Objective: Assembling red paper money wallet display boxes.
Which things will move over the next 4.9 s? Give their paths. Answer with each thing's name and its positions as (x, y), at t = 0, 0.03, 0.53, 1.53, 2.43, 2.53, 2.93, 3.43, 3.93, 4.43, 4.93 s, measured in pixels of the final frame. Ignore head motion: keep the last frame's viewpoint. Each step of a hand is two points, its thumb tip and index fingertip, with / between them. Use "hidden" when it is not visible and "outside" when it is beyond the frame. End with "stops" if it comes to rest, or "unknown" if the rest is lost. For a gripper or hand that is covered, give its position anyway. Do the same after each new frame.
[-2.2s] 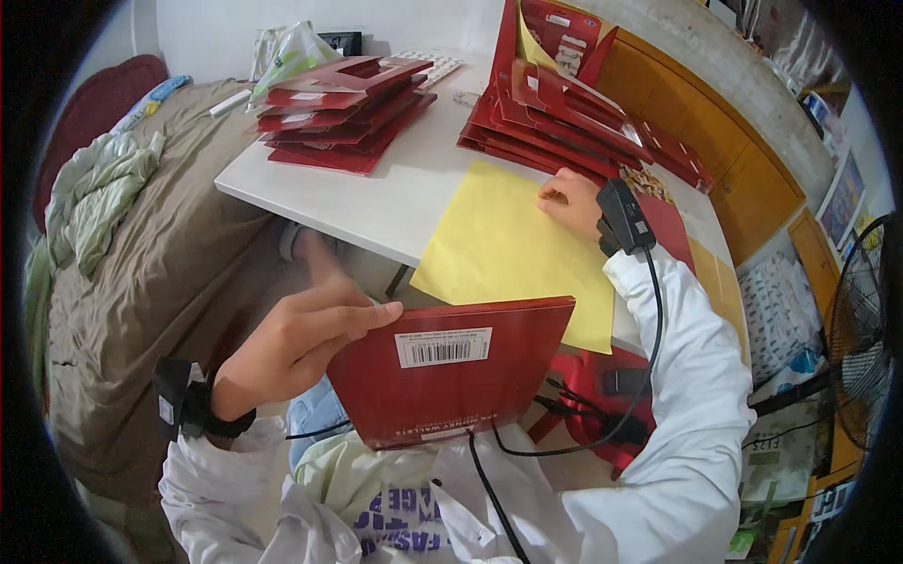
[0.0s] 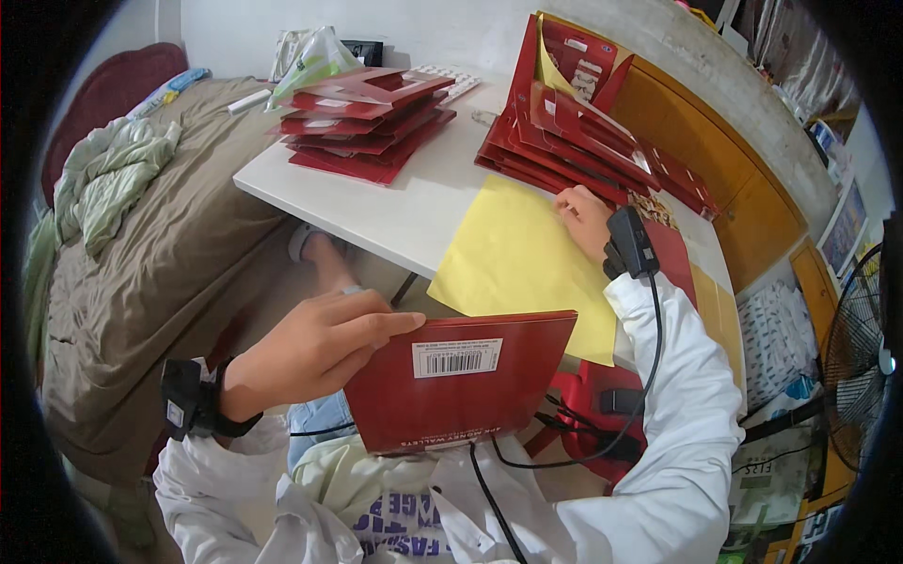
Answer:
red money wallet display box: (459, 384) (459, 383) (458, 383) (463, 389) (465, 350) (465, 352) (480, 331) (480, 327) (491, 321) (485, 329) (490, 335)
small clear sealing sticker: hidden hidden hidden (571, 189) (495, 331) (495, 331) (494, 340) (488, 345) (492, 344) (493, 344) (497, 354)
left hand: (372, 342)/(417, 318) (372, 342)/(418, 318) (376, 342)/(416, 318) (376, 357)/(423, 329) (413, 376)/(450, 339) (417, 376)/(452, 337) (416, 380)/(452, 342) (409, 379)/(453, 338) (398, 387)/(452, 330) (391, 391)/(448, 330) (406, 397)/(450, 338)
right hand: (562, 209)/(560, 206) (562, 210)/(559, 207) (557, 213)/(558, 211) (571, 190)/(576, 197) (525, 347)/(515, 318) (525, 347)/(516, 319) (523, 355)/(516, 330) (516, 364)/(510, 346) (502, 389)/(509, 339) (506, 395)/(504, 353) (497, 391)/(510, 362)

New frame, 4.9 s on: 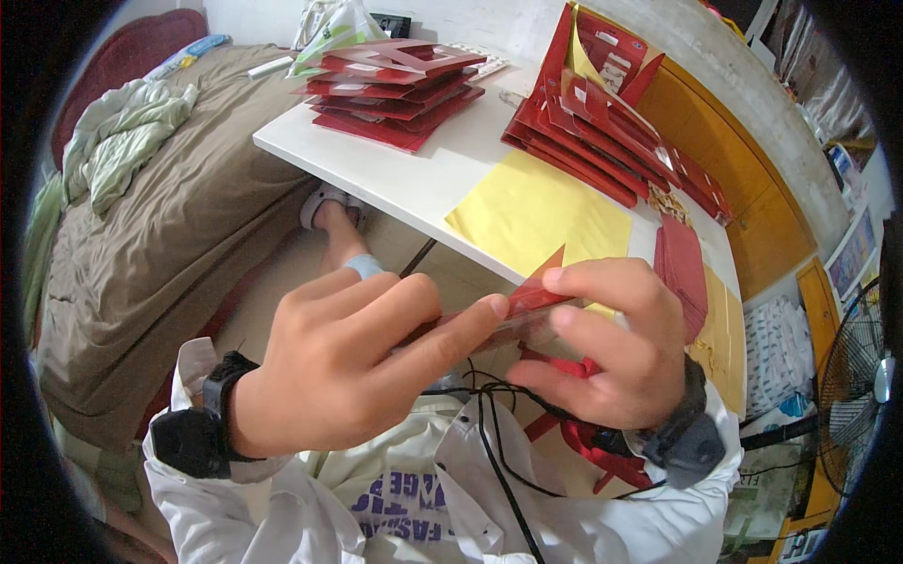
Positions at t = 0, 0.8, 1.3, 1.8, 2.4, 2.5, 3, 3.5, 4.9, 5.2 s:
red money wallet display box: (522, 302) (525, 303) (524, 303) (536, 295) (524, 316) (521, 321) (529, 344) (674, 247) (631, 116) (636, 118)
left hand: (426, 362)/(481, 301) (418, 373)/(496, 315) (417, 374)/(493, 318) (412, 371)/(490, 298) (410, 380)/(481, 326) (416, 381)/(475, 327) (445, 390)/(490, 345) (479, 433)/(514, 183) (476, 243)/(484, 199) (451, 228)/(456, 194)
right hand: (522, 362)/(544, 329) (538, 326)/(553, 311) (533, 341)/(542, 327) (514, 383)/(513, 371) (523, 361)/(546, 294) (515, 356)/(542, 299) (541, 373)/(549, 328) (799, 316)/(812, 273) (543, 117)/(547, 112) (650, 103)/(652, 93)

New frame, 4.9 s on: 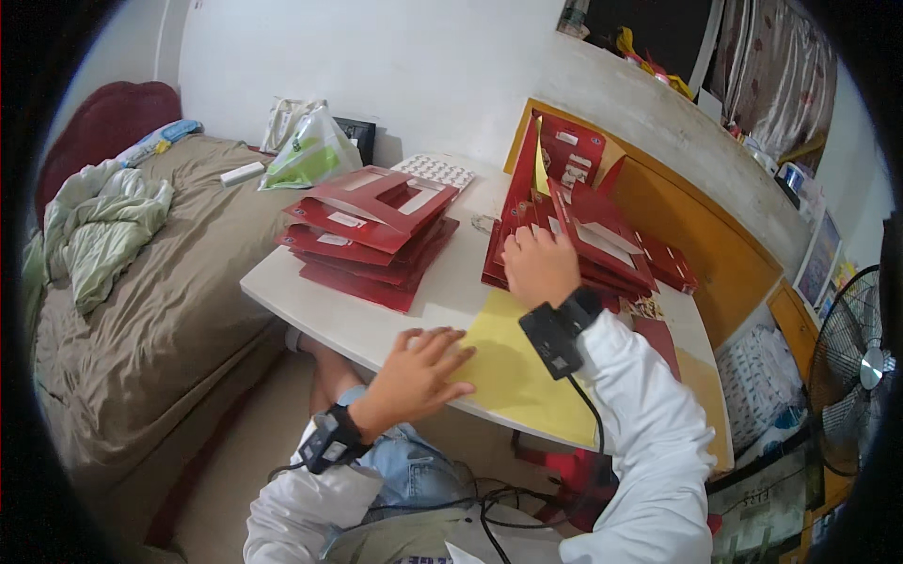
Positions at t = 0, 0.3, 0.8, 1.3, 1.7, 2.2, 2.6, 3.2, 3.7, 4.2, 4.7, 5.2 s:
red money wallet display box: (600, 240) (602, 233) (584, 248) (568, 258) (569, 251) (566, 250) (565, 252) (567, 252) (569, 254) (577, 241) (577, 241) (614, 278)
left hand: (473, 393)/(475, 351) (449, 382)/(448, 348) (443, 390)/(440, 359) (436, 384)/(439, 357) (436, 382)/(439, 356) (435, 382)/(438, 358) (434, 382)/(437, 357) (433, 380)/(437, 358) (434, 380)/(437, 356) (445, 366)/(437, 349) (484, 333)/(478, 306) (478, 333)/(473, 309)
right hand: (518, 255)/(521, 248) (614, 217)/(615, 204) (576, 266)/(576, 222) (561, 272)/(561, 236) (560, 251)/(566, 231) (561, 249)/(560, 230) (560, 250)/(558, 234) (571, 250)/(558, 232) (544, 258)/(549, 229) (579, 227)/(577, 195) (543, 349)/(545, 341) (583, 335)/(591, 321)

